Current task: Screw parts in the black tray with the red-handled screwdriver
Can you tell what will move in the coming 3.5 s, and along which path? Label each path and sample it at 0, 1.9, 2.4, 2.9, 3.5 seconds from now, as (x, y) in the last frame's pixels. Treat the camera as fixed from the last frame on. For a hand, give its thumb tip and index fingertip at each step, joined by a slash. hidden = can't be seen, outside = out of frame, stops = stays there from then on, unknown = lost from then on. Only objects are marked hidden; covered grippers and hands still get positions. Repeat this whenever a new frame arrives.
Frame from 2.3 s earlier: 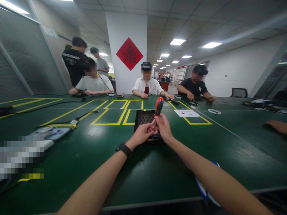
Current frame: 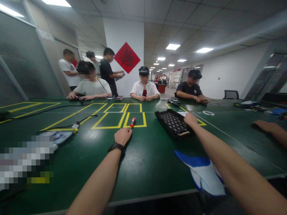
black tray: (174, 124) hidden hidden (213, 135) (213, 135)
small metal part: (184, 133) hidden hidden (232, 150) (227, 149)

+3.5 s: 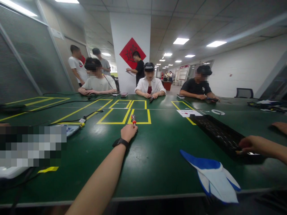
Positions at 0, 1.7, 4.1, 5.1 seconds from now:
red-handled screwdriver: (134, 122) (134, 121) (132, 117) (168, 120)
black tray: (223, 136) (223, 136) (190, 127) (150, 129)
small metal part: (240, 152) (243, 153) (191, 126) (152, 127)
left hand: (138, 127)/(135, 131) (138, 127)/(136, 131) (134, 124)/(132, 126) (137, 125)/(137, 119)
right hand: (244, 149)/(241, 148) (247, 149)/(242, 148) (200, 125)/(202, 128) (165, 121)/(168, 123)

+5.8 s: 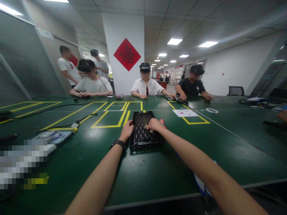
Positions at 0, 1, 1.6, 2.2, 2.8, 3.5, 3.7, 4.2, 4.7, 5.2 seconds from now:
small metal part: (147, 127) (140, 142) stops
right hand: (147, 129)/(150, 126) (144, 142)/(143, 140) stops

